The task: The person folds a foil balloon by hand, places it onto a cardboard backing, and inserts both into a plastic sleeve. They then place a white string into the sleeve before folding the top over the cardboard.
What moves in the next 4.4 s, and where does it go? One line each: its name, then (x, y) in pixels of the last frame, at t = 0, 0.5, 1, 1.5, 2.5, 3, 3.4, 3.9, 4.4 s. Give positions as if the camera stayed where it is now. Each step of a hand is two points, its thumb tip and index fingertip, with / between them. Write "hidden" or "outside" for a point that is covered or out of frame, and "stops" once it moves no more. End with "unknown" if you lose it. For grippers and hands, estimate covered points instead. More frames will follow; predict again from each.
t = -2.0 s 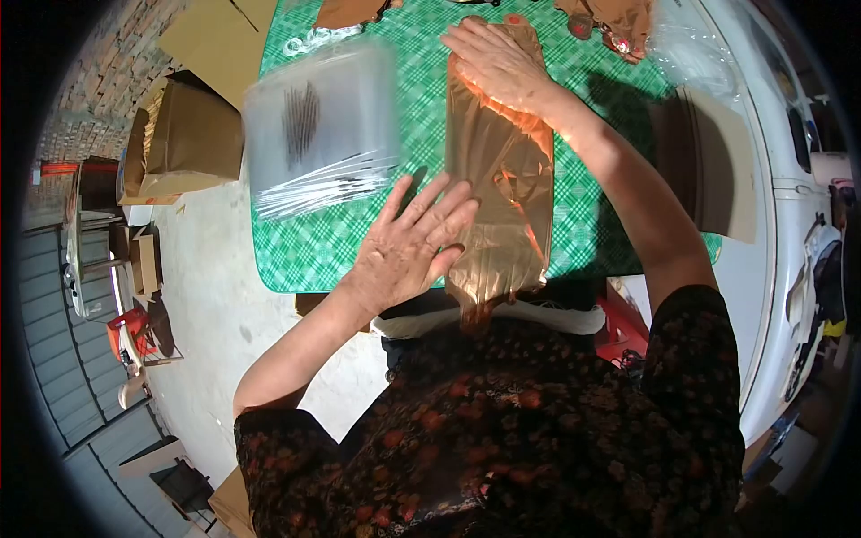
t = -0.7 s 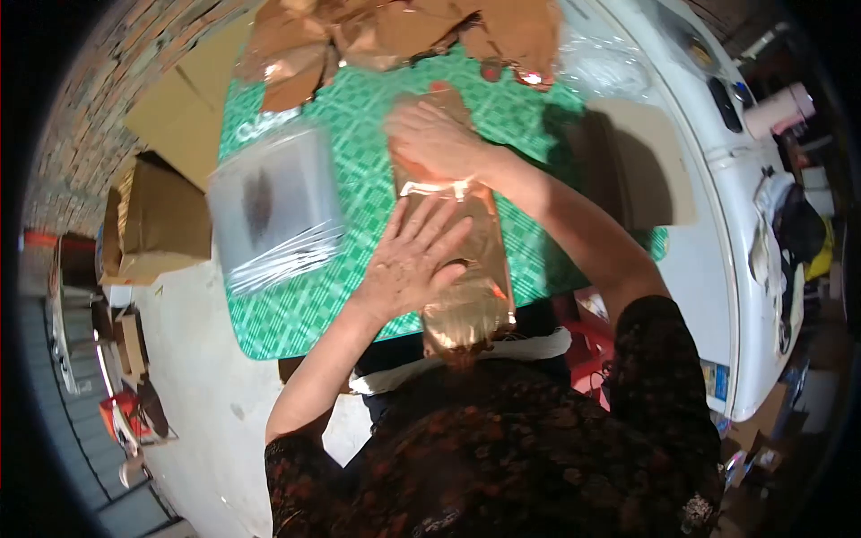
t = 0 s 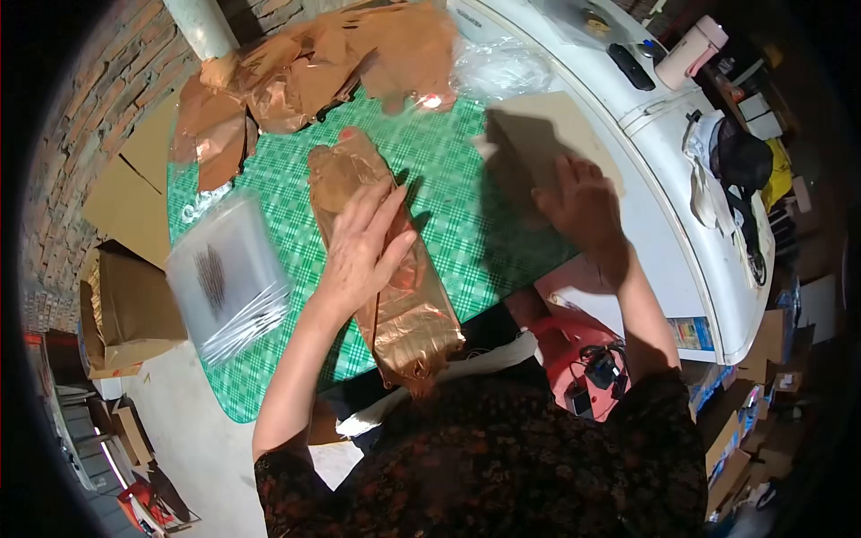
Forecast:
copper foil balloon: (381, 258) (370, 241) stops
beige cardboard backing card: (549, 159) (558, 158) (556, 156) (561, 158) (554, 170) (557, 170) (551, 168) (548, 162) (544, 135)
left hand: (411, 236)/(398, 188) (486, 152)/(481, 165) (486, 144)/(485, 143) (499, 133)/(498, 131) (506, 163)/(498, 175) (512, 161)/(502, 173) (517, 162)/(502, 175) (505, 159)/(497, 167) (474, 141)/(473, 146)
right hand: (540, 193)/(562, 161) (543, 226)/(547, 212) (562, 225)/(572, 196) (560, 224)/(570, 202) (583, 380)/(575, 350) (616, 235)/(629, 240) (590, 154)/(597, 153) (594, 134)/(595, 127) (591, 77)/(587, 66)

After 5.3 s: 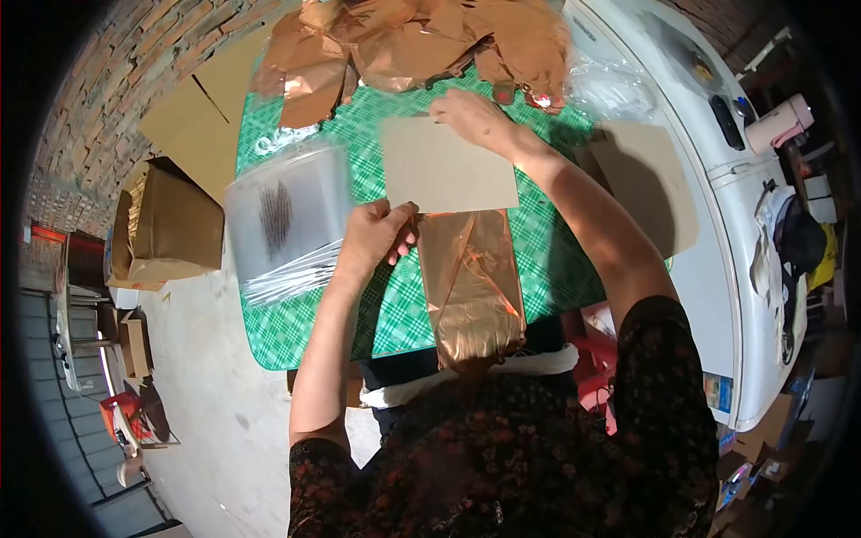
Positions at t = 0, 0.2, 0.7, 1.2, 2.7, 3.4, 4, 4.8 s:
copper foil balloon: (468, 256) (468, 256) (468, 256) (468, 256) (468, 256) (469, 258) (451, 145) (458, 161)
left hand: (411, 204)/(412, 224) (412, 209)/(412, 229) (397, 209)/(377, 208) (466, 194)/(471, 158) (462, 191)/(467, 158) (464, 188)/(468, 162) (405, 128)/(432, 133) (444, 160)/(429, 139)
right hand: (438, 118)/(437, 114) (444, 117)/(439, 115) (443, 125)/(437, 121) (445, 127)/(437, 123) (498, 229)/(480, 182) (520, 321)/(498, 310) (483, 92)/(490, 114) (493, 163)/(501, 145)

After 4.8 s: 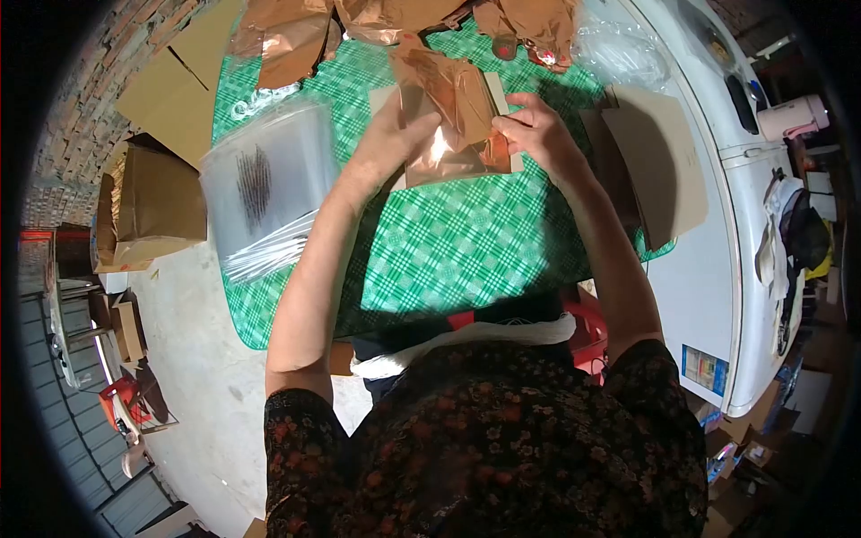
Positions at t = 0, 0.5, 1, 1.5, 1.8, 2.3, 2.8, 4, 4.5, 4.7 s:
copper foil balloon: (453, 118) (452, 123) (451, 124) (451, 118) (450, 120) (454, 125) (481, 246) stops
left hand: (438, 117)/(421, 94) (412, 167)/(398, 147) (408, 194)/(399, 148) (395, 194)/(391, 157) (391, 195)/(385, 152) (393, 195)/(387, 153) (396, 195)/(389, 155) (445, 182)/(451, 149) stops
right hand: (494, 121)/(501, 102) (493, 136)/(501, 109) (488, 138)/(497, 110) (494, 139)/(500, 110) (495, 138)/(500, 105) (505, 151)/(503, 119) (533, 192)/(522, 186) (564, 263)/(540, 241) (522, 295)/(504, 287) (513, 301)/(496, 288)

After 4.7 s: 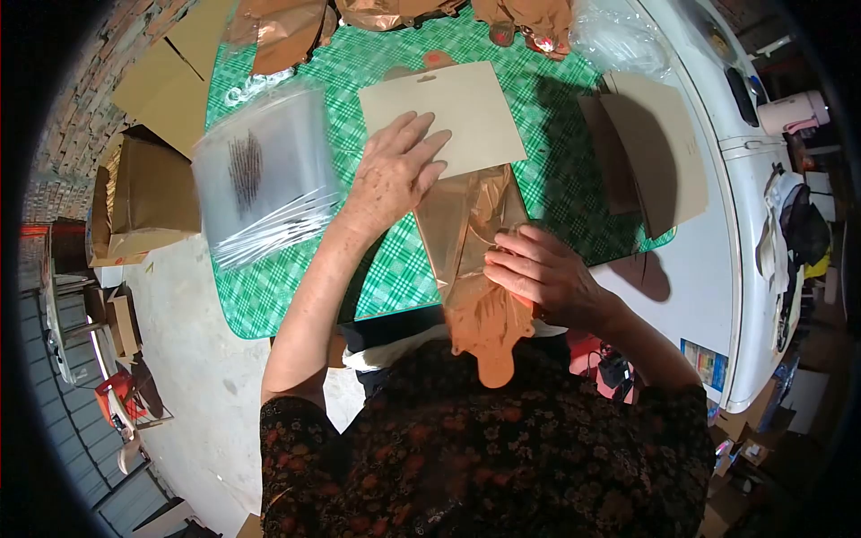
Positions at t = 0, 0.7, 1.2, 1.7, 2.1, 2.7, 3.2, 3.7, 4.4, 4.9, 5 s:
copper foil balloon: (470, 229) (448, 111) (449, 120) (450, 125) (449, 123) (441, 121) (433, 123) (431, 126) (429, 134) (443, 158) (441, 165)
beige cardboard backing card: (444, 124) (441, 127) (442, 130) (443, 134) (444, 135) (438, 134) (434, 135) (430, 139) (430, 143) (441, 168) (442, 174)
left hand: (438, 167)/(443, 133) (418, 168)/(428, 156) (406, 162)/(397, 156) (412, 154)/(395, 157) (407, 154)/(397, 152) (405, 159)/(397, 152) (402, 178)/(387, 180) (403, 189)/(392, 186) (407, 203)/(396, 196) (407, 229)/(400, 227) (407, 239)/(398, 238)
right hand: (509, 288)/(491, 274) (446, 56)/(442, 66) (447, 68)/(455, 85) (446, 69)/(455, 81) (498, 114)/(504, 116) (488, 141)/(505, 146) (485, 140)/(502, 145) (482, 142)/(498, 145) (483, 142)/(496, 146) (503, 184)/(506, 176) (503, 195)/(508, 185)

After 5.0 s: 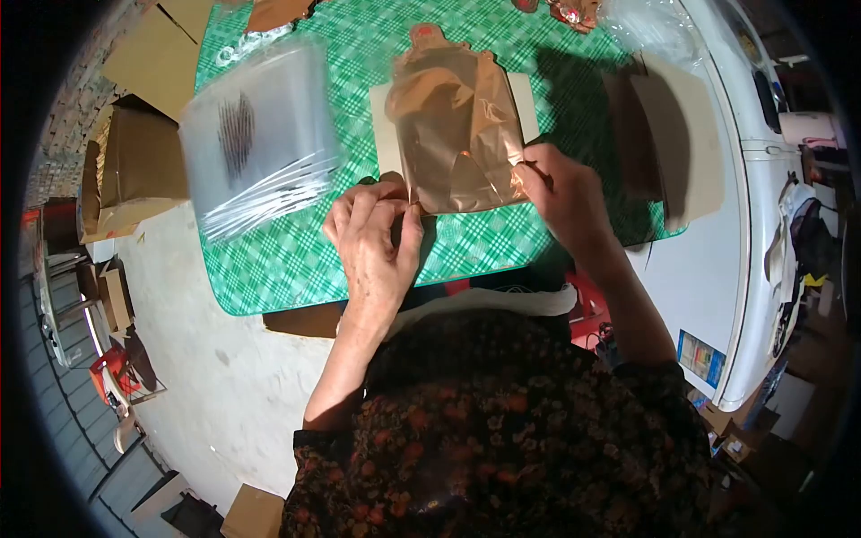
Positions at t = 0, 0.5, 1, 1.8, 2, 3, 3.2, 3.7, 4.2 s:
left hand: (413, 210)/(404, 209) (413, 218)/(403, 217) (414, 215)/(403, 207) (489, 224)/(450, 150) (490, 224)/(457, 150) unknown
right hand: (520, 168)/(527, 158) (516, 174)/(528, 169) (514, 170)/(527, 170) (518, 167)/(526, 166) (517, 168)/(526, 162) (463, 95)/(454, 47) (392, 77)/(374, 61) (385, 72)/(392, 67) (386, 72)/(379, 63)

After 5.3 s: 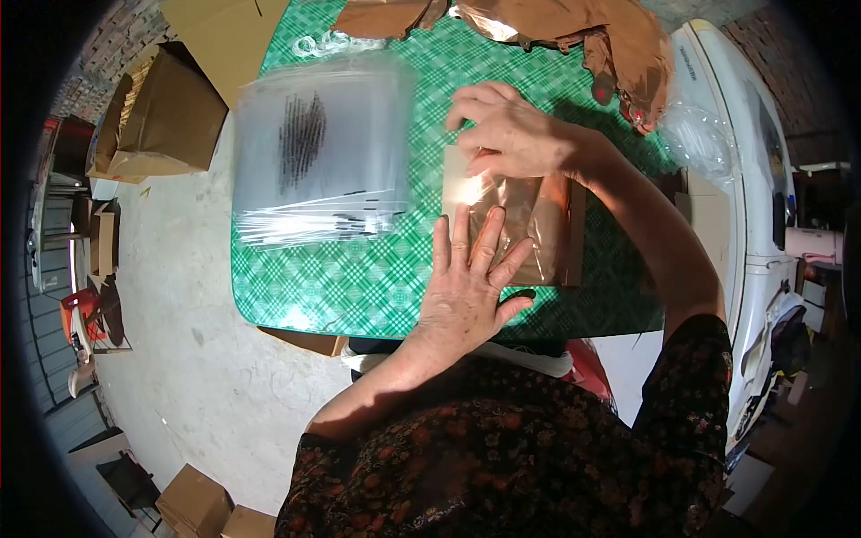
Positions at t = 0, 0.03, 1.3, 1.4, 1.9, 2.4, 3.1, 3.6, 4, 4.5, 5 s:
copper foil balloon: (515, 202) (515, 202) (521, 204) (523, 201) (521, 206) (522, 223) (518, 217) (534, 220) (528, 220) (528, 217) (521, 210)
right hand: (477, 169)/(474, 155) (476, 168)/(474, 154) (500, 148)/(502, 102) (517, 132)/(525, 89) (525, 209)/(522, 164) (525, 208)/(519, 175) (531, 299)/(545, 243) (468, 349)/(464, 283) (500, 352)/(512, 287) (576, 219)/(600, 183) (543, 142)/(563, 156)

